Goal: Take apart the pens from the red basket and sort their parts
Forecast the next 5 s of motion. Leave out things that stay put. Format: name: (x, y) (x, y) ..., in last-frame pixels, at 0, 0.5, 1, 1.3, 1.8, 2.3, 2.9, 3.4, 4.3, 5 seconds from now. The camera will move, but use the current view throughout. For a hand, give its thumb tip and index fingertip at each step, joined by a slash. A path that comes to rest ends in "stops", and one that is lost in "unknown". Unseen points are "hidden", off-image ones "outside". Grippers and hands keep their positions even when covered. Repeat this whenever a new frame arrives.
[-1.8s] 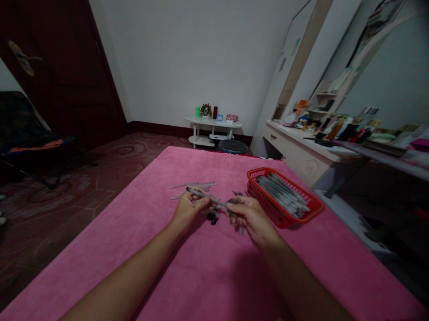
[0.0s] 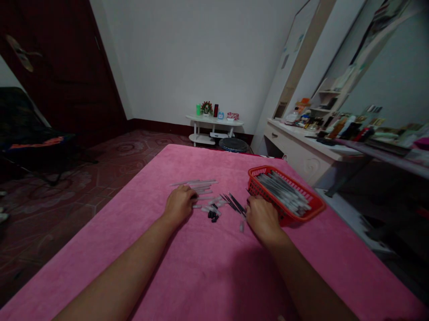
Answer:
translucent pen barrel: (205, 199) (205, 199) (200, 195) (200, 196) (204, 199) (188, 182) (184, 178) (204, 195) (210, 202) (211, 202)
bunch of black ink refills: (237, 204) (230, 198) stops
small black end plug: hidden hidden hidden hidden hidden hidden (213, 216) (228, 203) (226, 204) hidden
left hand: (194, 200)/(197, 198) (194, 199)/(197, 198) (192, 196)/(197, 195) (192, 195)/(197, 195) (200, 202)/(207, 198) (188, 185)/(191, 182) (186, 183)/(186, 179) (202, 197)/(208, 193) (205, 203)/(211, 202) (207, 204)/(212, 203)
right hand: (248, 206)/(249, 207) (254, 209)/(254, 209) (245, 207)/(243, 206) (243, 209)/(241, 208) (241, 205)/(236, 206) (234, 199)/(233, 199) (218, 221)/(214, 217) (230, 203)/(226, 203) (228, 206)/(225, 204) (228, 203)/(229, 207)

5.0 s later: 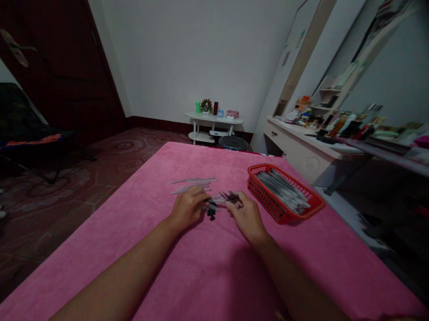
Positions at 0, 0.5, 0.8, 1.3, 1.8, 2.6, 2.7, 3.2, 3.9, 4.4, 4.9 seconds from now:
translucent pen barrel: (210, 200) (211, 200) (212, 200) (211, 200) (211, 201) (187, 184) (189, 184) (191, 185) (197, 192) (202, 196) (206, 199)
clear pen cap: hidden hidden hidden hidden hidden hidden hidden (219, 200) (218, 201) (220, 201) (223, 208)
left hand: (207, 202)/(212, 201) (207, 202)/(212, 201) (208, 202)/(212, 202) (208, 203)/(212, 203) (208, 203)/(211, 203) (195, 184)/(189, 182) (196, 184)/(190, 183) (198, 185)/(192, 183) (204, 189)/(200, 187) (210, 194)/(201, 195) (212, 199)/(202, 197)
right hand: (228, 201)/(228, 205) (228, 201)/(228, 210) (228, 201)/(229, 212) (227, 202)/(227, 207) (227, 203)/(227, 211) (224, 210)/(221, 208) (220, 210)/(219, 206) (222, 206)/(221, 205) (222, 205)/(219, 203) (226, 204)/(222, 205) (224, 208)/(227, 215)

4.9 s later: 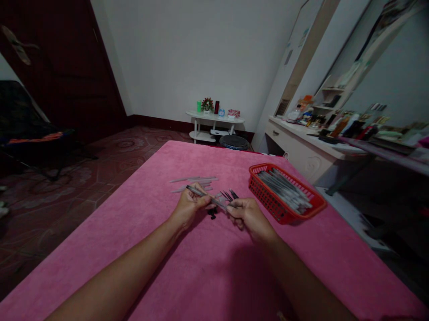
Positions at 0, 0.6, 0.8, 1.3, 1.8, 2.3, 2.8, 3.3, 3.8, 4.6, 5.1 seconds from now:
translucent pen barrel: (207, 198) (211, 196) (252, 171) (283, 185) hidden hidden hidden hidden hidden hidden hidden
translucent pen barrel: hidden hidden hidden hidden hidden hidden (199, 192) (200, 188) (201, 191) (205, 197) (189, 180)
left hand: (213, 198)/(203, 196) (214, 194)/(209, 195) (202, 185)/(202, 191) (197, 194)/(198, 193) (193, 193)/(195, 192) (194, 192)/(195, 189) (192, 194)/(194, 193) (192, 191)/(194, 191) (191, 190)/(194, 191) (204, 199)/(210, 198) (188, 183)/(192, 179)
right hand: (225, 208)/(228, 214) (228, 203)/(232, 211) (264, 182)/(265, 188) (292, 183)/(298, 186) (243, 206)/(241, 206) (241, 212)/(243, 210) (245, 212)/(245, 213) (243, 203)/(240, 204) (244, 203)/(240, 203) (244, 202)/(237, 203) (224, 207)/(220, 206)

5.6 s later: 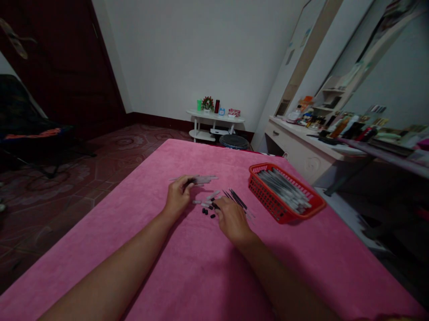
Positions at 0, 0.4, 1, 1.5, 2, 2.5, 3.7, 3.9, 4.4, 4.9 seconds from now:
translucent pen barrel: (191, 181) (205, 193) (210, 197) (211, 198) (213, 199) (213, 200) (214, 200) (214, 202) (188, 182) (195, 185)
clear pen cap: (241, 223) (241, 223) (241, 223) (241, 223) (241, 223) (241, 223) (241, 223) (241, 223) (241, 223) (232, 201)
small black end plug: (215, 207) (229, 197) (226, 201) hidden hidden hidden hidden hidden hidden hidden
left hand: (193, 184)/(198, 181) (203, 196)/(209, 192) (204, 198)/(212, 197) (204, 199)/(212, 197) (208, 200)/(214, 199) (208, 201)/(214, 200) (207, 202)/(215, 201) (206, 203)/(215, 201) (197, 181)/(189, 180) (202, 184)/(199, 180)
right hand: (220, 210)/(211, 206) (230, 200)/(228, 198) (228, 203)/(226, 201) (229, 203)/(226, 201) (230, 200)/(227, 205) (229, 200)/(228, 210) (228, 202)/(229, 211) (226, 201)/(228, 214) (250, 220)/(239, 215) (232, 204)/(228, 196)

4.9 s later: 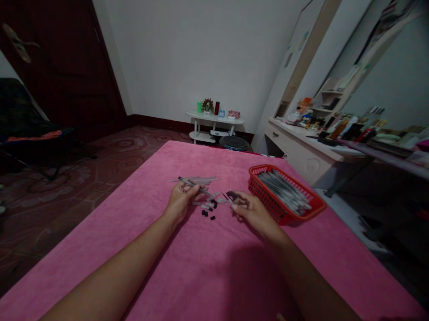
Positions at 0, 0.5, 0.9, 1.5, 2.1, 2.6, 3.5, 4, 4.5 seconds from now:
translucent pen barrel: (195, 186) (197, 189) (200, 190) (202, 192) (205, 196) (209, 199) (282, 186) hidden hidden
left hand: (202, 186)/(198, 181) (204, 187)/(199, 182) (205, 187)/(201, 186) (207, 187)/(203, 187) (212, 194)/(200, 194) (214, 200)/(203, 196) (191, 190)/(193, 188) (192, 190)/(194, 189) (195, 192)/(196, 185)
right hand: (231, 206)/(228, 198) (233, 198)/(236, 201) (227, 201)/(232, 202) (226, 201)/(231, 201) (228, 204)/(230, 205) (228, 209)/(231, 210) (293, 186)/(296, 189) (268, 185)/(266, 185) (232, 206)/(230, 198)

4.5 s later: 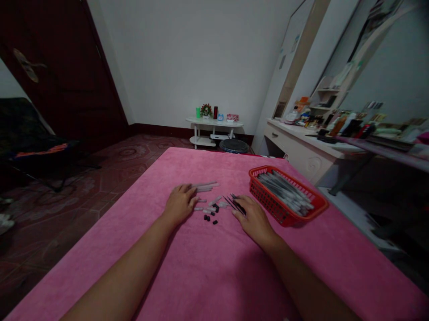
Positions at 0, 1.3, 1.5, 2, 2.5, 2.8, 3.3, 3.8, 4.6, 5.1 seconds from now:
translucent pen barrel: hidden (182, 178) (182, 178) (182, 178) (185, 179) (186, 179) (191, 184) stops
translucent pen barrel: hidden hidden hidden hidden (193, 205) (193, 205) (193, 205) (201, 203) (206, 206) (207, 204)
left hand: (197, 197)/(198, 190) (197, 197)/(201, 196) (199, 198)/(203, 198) (196, 187)/(200, 184) (184, 183)/(187, 186) (184, 183)/(186, 186) (193, 184)/(194, 187) (210, 204)/(214, 204) (212, 206)/(214, 210) (214, 208)/(219, 206)
right hand: (234, 209)/(232, 201) (235, 208)/(233, 210) (235, 209)/(233, 211) (234, 212)/(231, 214) (233, 212)/(231, 215) (233, 212)/(231, 215) (233, 212)/(232, 215) (236, 211)/(234, 213) (241, 208)/(236, 209) (235, 212)/(234, 217)

